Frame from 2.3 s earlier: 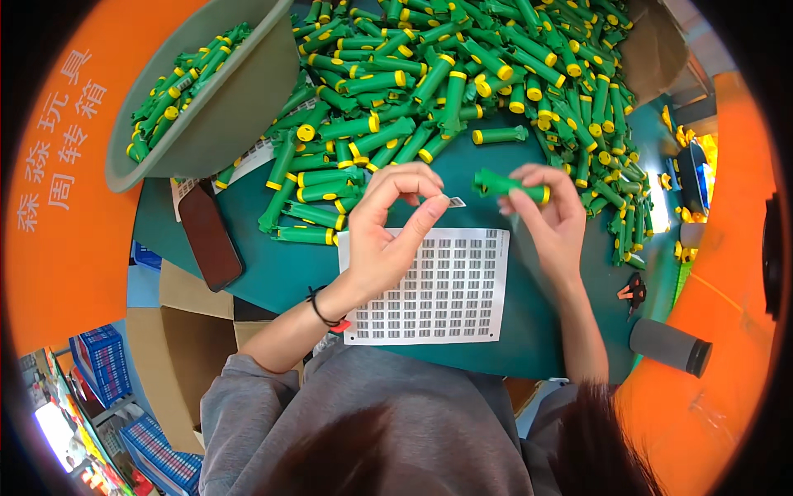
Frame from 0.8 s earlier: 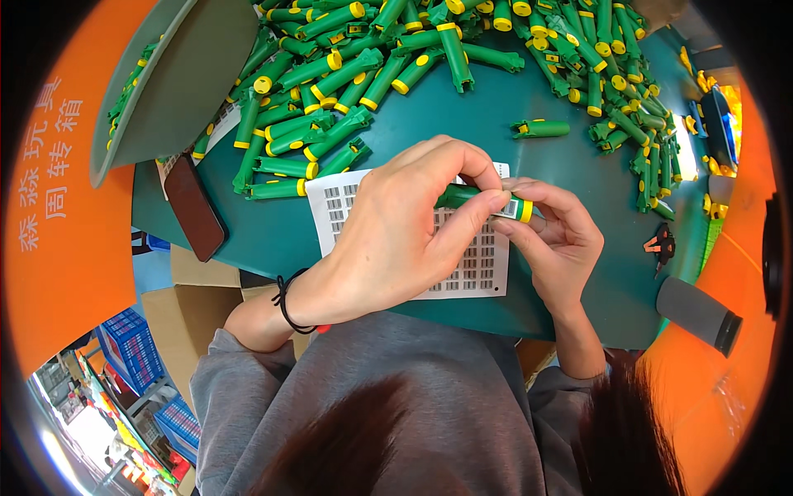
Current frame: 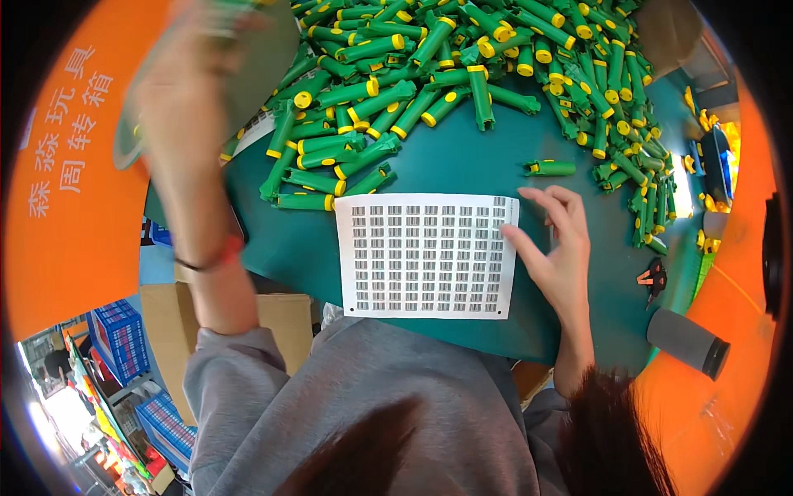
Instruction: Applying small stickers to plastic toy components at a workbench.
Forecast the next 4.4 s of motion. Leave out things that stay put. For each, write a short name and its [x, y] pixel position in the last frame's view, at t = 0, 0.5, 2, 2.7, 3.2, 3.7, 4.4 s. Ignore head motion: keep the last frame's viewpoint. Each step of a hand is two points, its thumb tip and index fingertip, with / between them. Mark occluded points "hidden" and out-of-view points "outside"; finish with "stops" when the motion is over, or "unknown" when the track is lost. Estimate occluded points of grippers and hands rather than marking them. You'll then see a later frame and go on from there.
green toy tube with yellow cap: [481, 97] [481, 97] [481, 97] [496, 186] [514, 236] [518, 240] [522, 240]
small barcode sticker: hidden hidden [487, 208] [483, 182] [525, 245] stops
left hand: [225, 51]/[244, 44] [481, 228]/[489, 203] [476, 210]/[472, 199] [456, 175]/[456, 162] [506, 244]/[508, 229] stops
right hand: [517, 230]/[532, 194] [518, 215]/[515, 210] [513, 203]/[518, 191] [520, 204]/[516, 171] [516, 263]/[537, 226] stops

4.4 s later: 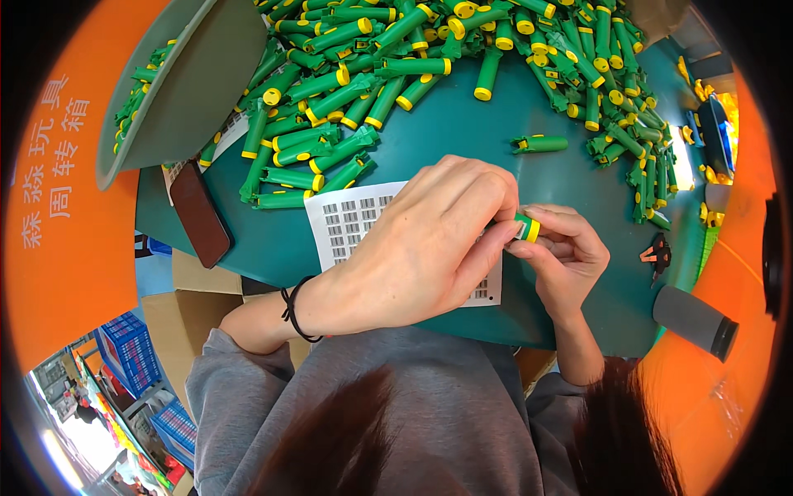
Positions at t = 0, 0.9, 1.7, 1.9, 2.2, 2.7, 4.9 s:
green toy tube with yellow cap: [513, 224] [485, 226] hidden hidden hidden hidden hidden
white barcode sticker sheets: [406, 246] [406, 246] [419, 233] [432, 226] [413, 250] [434, 246] [454, 274]
small barcode sticker: [519, 229] [497, 225] hidden hidden hidden hidden hidden
left hand: [499, 229]/[503, 213] [504, 209]/[481, 236] outside outside [327, 238]/[310, 217] [356, 238]/[346, 221] [384, 224]/[381, 217]
right hand: [510, 248]/[530, 209] [500, 243]/[512, 207] [487, 209]/[517, 165] [498, 201]/[523, 183] [496, 215]/[506, 194] [506, 220]/[522, 196] [535, 243]/[544, 246]

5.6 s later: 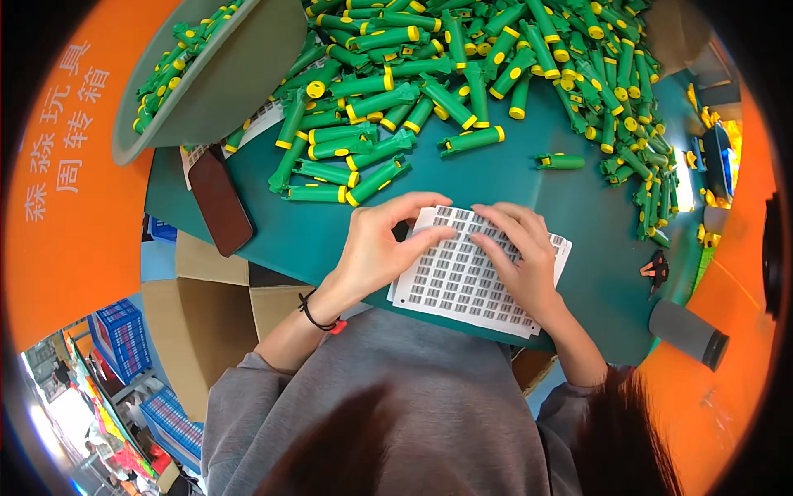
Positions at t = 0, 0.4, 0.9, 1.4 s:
left hand: [443, 227]/[442, 208] [435, 223]/[432, 195] unknown
right hand: [478, 240]/[481, 208] [466, 232]/[461, 205] [484, 232]/[485, 205] [493, 232]/[496, 206]

